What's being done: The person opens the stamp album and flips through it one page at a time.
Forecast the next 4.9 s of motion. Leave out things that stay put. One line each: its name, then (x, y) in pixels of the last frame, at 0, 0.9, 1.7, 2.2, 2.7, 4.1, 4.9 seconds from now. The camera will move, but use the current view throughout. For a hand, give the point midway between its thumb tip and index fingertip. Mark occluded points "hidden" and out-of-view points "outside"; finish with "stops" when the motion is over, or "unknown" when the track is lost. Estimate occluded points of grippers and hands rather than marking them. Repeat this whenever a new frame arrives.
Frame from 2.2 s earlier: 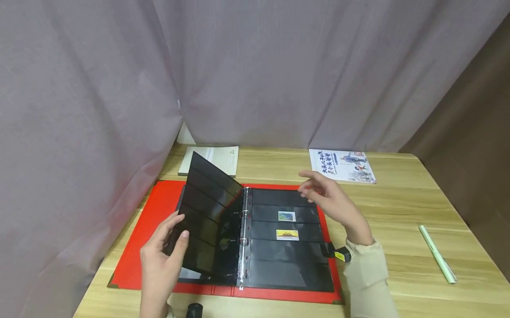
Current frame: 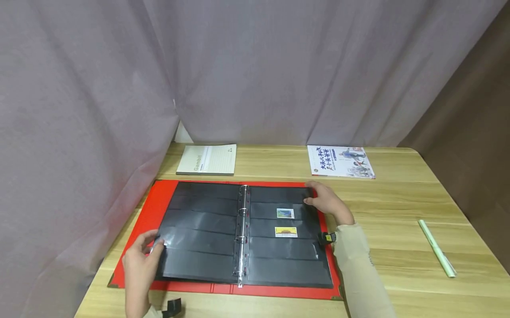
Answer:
left hand: (170, 235) (179, 244) (199, 251) stops
right hand: (313, 191) (313, 198) (312, 200) (312, 201) (307, 194) (321, 202) (327, 219)

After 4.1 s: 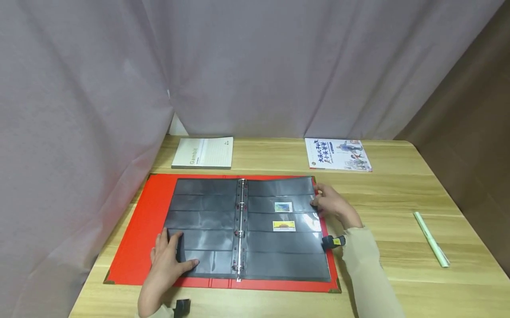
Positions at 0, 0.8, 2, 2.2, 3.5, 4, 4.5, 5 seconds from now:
black album page with two stamps: (284, 227) (285, 226) (283, 219) (282, 217) (272, 211) (264, 211) (255, 212) (247, 216)
right hand: (319, 196) (325, 213) (323, 197) (319, 192) (297, 177) (281, 174) (266, 174) (253, 173)

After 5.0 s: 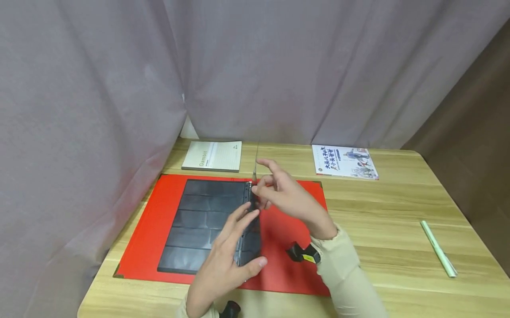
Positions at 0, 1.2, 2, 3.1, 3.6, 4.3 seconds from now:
black album page with two stamps: (255, 215) (236, 206) (220, 211) (206, 218) (205, 223) (206, 225)
left hand: (270, 229) (238, 224) (210, 219) (176, 226) (175, 233) (172, 241)
right hand: (262, 174) (292, 189) (303, 201) stops

